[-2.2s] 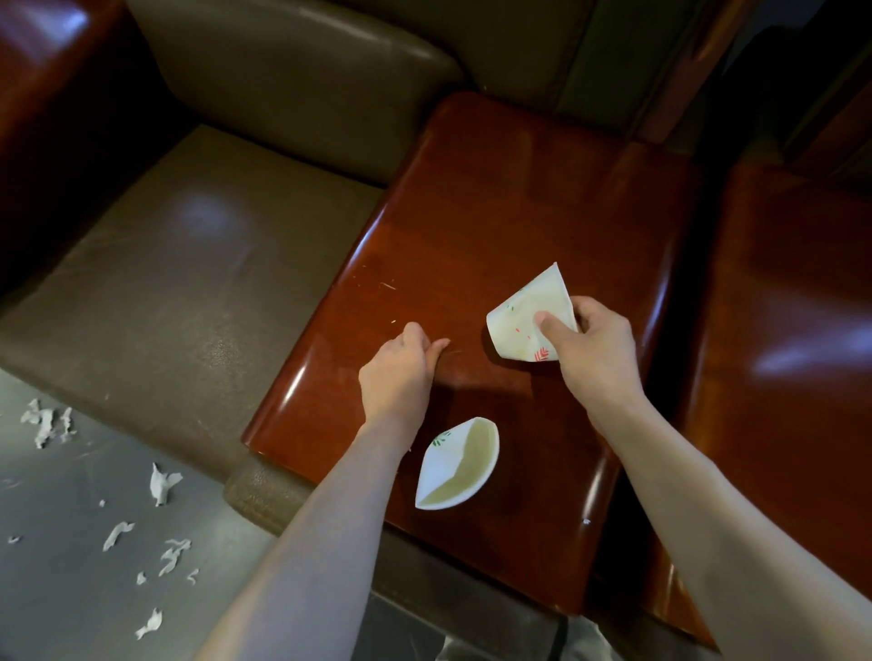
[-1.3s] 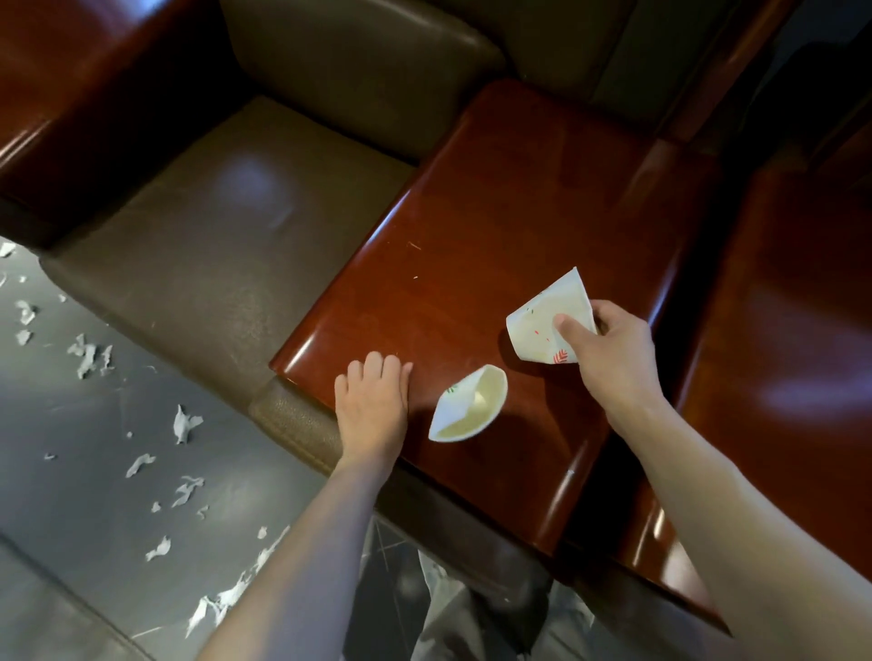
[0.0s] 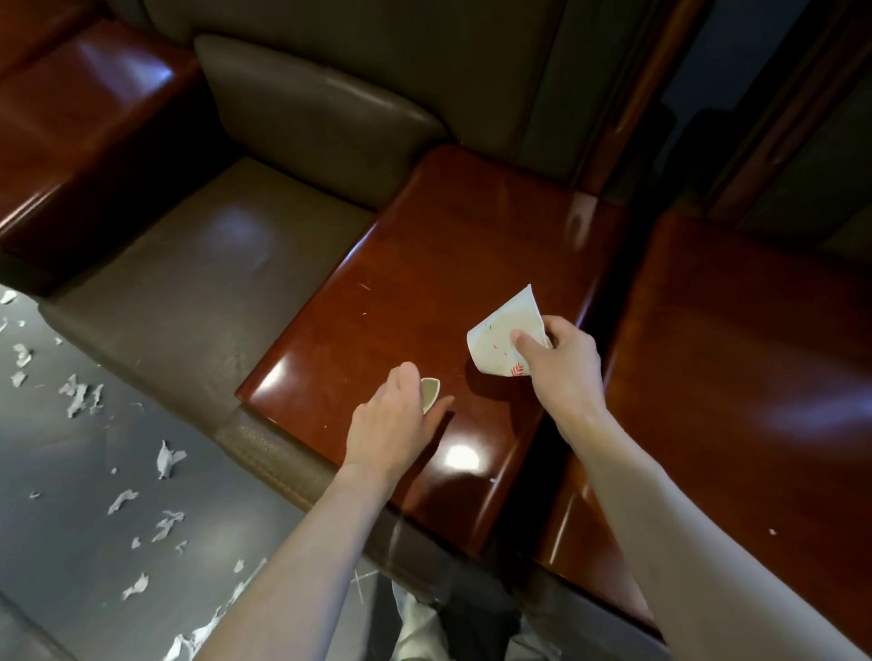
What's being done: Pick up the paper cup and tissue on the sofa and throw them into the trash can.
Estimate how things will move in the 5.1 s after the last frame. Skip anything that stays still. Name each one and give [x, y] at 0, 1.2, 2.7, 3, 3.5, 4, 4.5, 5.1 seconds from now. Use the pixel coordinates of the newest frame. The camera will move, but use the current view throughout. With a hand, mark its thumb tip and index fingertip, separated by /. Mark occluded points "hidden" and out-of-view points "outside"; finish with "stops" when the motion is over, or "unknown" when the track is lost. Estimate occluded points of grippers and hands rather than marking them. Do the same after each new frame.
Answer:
crushed white paper cup with red print: [507, 337] hidden hidden hidden hidden hidden outside hidden
crushed white paper cup with green print: [428, 394] hidden hidden hidden hidden hidden outside hidden

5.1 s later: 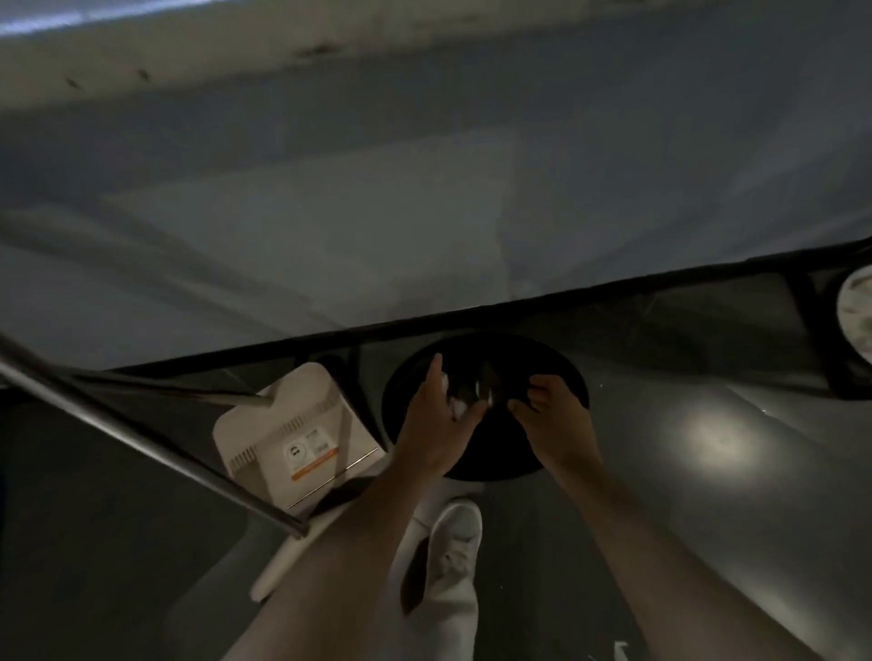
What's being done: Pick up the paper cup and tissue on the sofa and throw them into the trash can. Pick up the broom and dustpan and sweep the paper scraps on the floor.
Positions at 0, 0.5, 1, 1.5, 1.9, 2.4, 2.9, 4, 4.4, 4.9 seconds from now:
broom with metal shaft and white grip: [136, 436] [136, 436] [136, 436] [136, 436] [136, 436] [172, 300] [213, 380] hidden outside outside
left hand: [485, 400]/[435, 353] [481, 414]/[426, 337] unknown
right hand: [509, 397]/[531, 379] [539, 399]/[555, 367] unknown

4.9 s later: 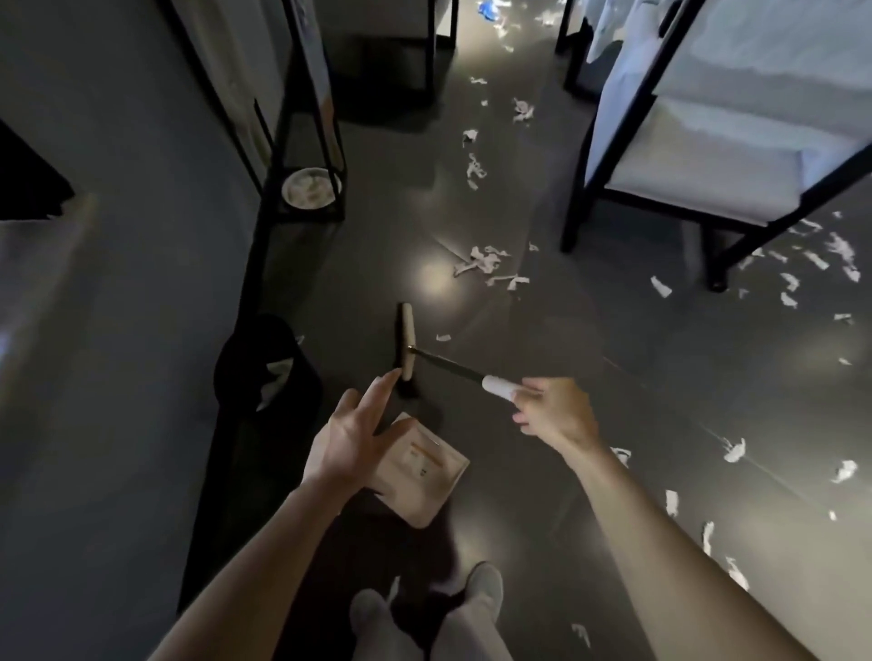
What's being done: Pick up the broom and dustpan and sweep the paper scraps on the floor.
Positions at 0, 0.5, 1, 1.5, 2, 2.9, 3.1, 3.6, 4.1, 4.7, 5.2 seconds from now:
broom with metal shaft and white grip: [466, 372] [463, 414] [446, 420] [484, 407] [676, 413] outside outside outside outside outside outside
beige long-handled dustpan: [420, 472] [420, 465] [411, 469] [452, 478] [687, 467] outside outside outside outside outside outside
left hand: [411, 418]/[389, 361] [410, 421]/[388, 364] [405, 416]/[383, 358] [444, 427]/[445, 360] [697, 372]/[740, 312] outside outside outside outside outside outside
right hand: [522, 396]/[519, 385] [503, 491]/[489, 459] [479, 504]/[458, 480] [504, 495]/[519, 461] [754, 522]/[743, 490] outside outside outside outside outside outside

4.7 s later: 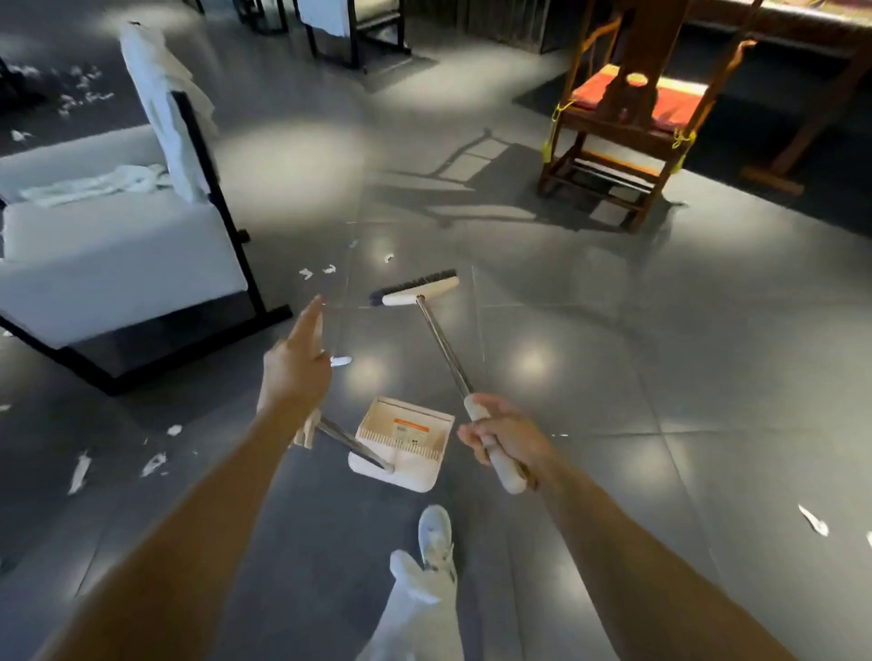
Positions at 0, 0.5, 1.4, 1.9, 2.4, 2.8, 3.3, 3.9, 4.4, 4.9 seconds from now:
broom with metal shaft and white grip: [451, 360] [438, 183] [355, 37] [316, 14] outside outside outside outside outside outside
beige long-handled dustpan: [402, 443] [396, 209] [357, 69] [312, 23] [256, 9] outside outside outside outside outside
left hand: [314, 357]/[314, 296] [349, 163]/[350, 126] [322, 41]/[315, 18] [280, 1]/outside outside outside outside outside outside outside
right hand: [470, 434]/[463, 407] [447, 240]/[455, 237] [387, 67]/[376, 57] [339, 32]/[335, 29] [281, 12]/[271, 9] outside outside outside outside outside

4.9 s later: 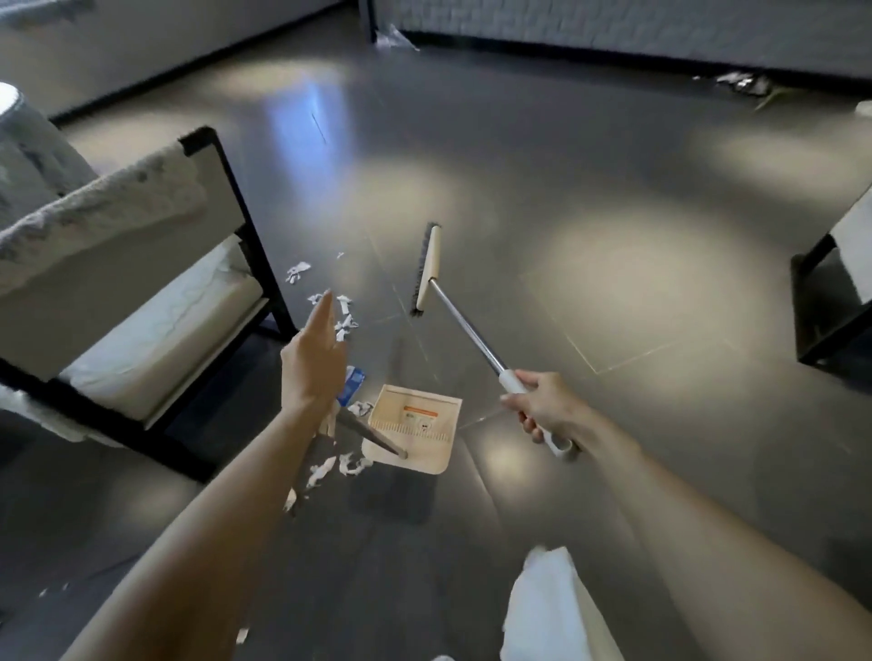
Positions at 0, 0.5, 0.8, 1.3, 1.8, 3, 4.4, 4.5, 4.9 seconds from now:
broom with metal shaft and white grip: [477, 338] [451, 157] [390, 121] [310, 74] [235, 52] [105, 37] [149, 41] [148, 40] [144, 32]
beige long-handled dustpan: [413, 429] [425, 221] [378, 169] [305, 105] [238, 69] [114, 50] [131, 28] stops
left hand: [337, 338]/[321, 290] [364, 171]/[347, 140] [330, 132]/[311, 114] [261, 82]/[243, 66] [195, 52]/[176, 38] [84, 45]/[65, 38] [118, 32]/[100, 21] [118, 31]/[100, 20] [110, 32]/[97, 26]
right hand: [506, 398]/[510, 369] [475, 183]/[469, 178] [411, 137]/[407, 133] [331, 88]/[326, 87] [255, 60]/[252, 63] [125, 37]/[122, 42] [162, 36]/[162, 42] [161, 36]/[160, 41] [161, 25]/[155, 27]

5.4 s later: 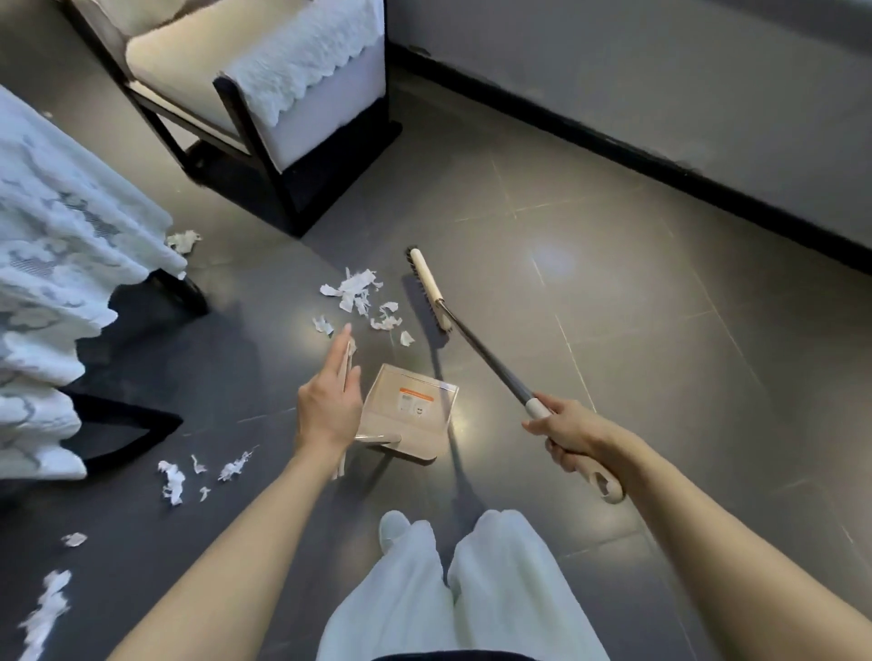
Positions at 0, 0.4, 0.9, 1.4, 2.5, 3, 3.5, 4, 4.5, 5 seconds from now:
broom with metal shaft and white grip: [496, 363] [445, 268] [393, 236] [422, 271] [409, 289] [351, 312] [358, 325] [243, 384] [173, 505] [31, 462]
beige long-handled dustpan: [407, 412] [358, 349] [357, 298] [335, 315] [345, 346] [317, 362] [308, 387] [235, 509] [117, 588] [63, 571]
bunch of torn white paper scraps: [354, 290] [354, 290] [347, 236] [345, 309] [339, 343] [304, 360] [300, 387] [226, 511] [100, 596] [38, 583]
small curled white paper scraps: [387, 319] [387, 319] [387, 319] [387, 319] [387, 319] [288, 321] [297, 369] hidden hidden hidden
small ragged white paper scrap: [234, 466] [234, 466] [234, 466] [234, 466] [234, 466] [234, 466] [234, 466] [234, 466] [90, 587] hidden
twisted white paper scrap: [172, 481] [172, 481] [172, 481] [172, 481] [172, 481] [172, 481] [172, 481] [172, 481] [172, 481] outside
left hand: [353, 368]/[346, 324] [299, 344]/[279, 305] [261, 299]/[243, 273] [251, 288]/[238, 260] [272, 321]/[254, 290] [230, 358]/[207, 330] [212, 396]/[181, 370] [128, 585]/[76, 580] outside outside
right hand: [525, 422]/[519, 401] [481, 300]/[471, 288] [432, 248]/[422, 250] [483, 269]/[464, 268] [461, 306]/[446, 297] [403, 320]/[383, 323] [420, 313]/[394, 313] [301, 369]/[281, 366] [231, 478]/[217, 484] [105, 441]/[97, 436]

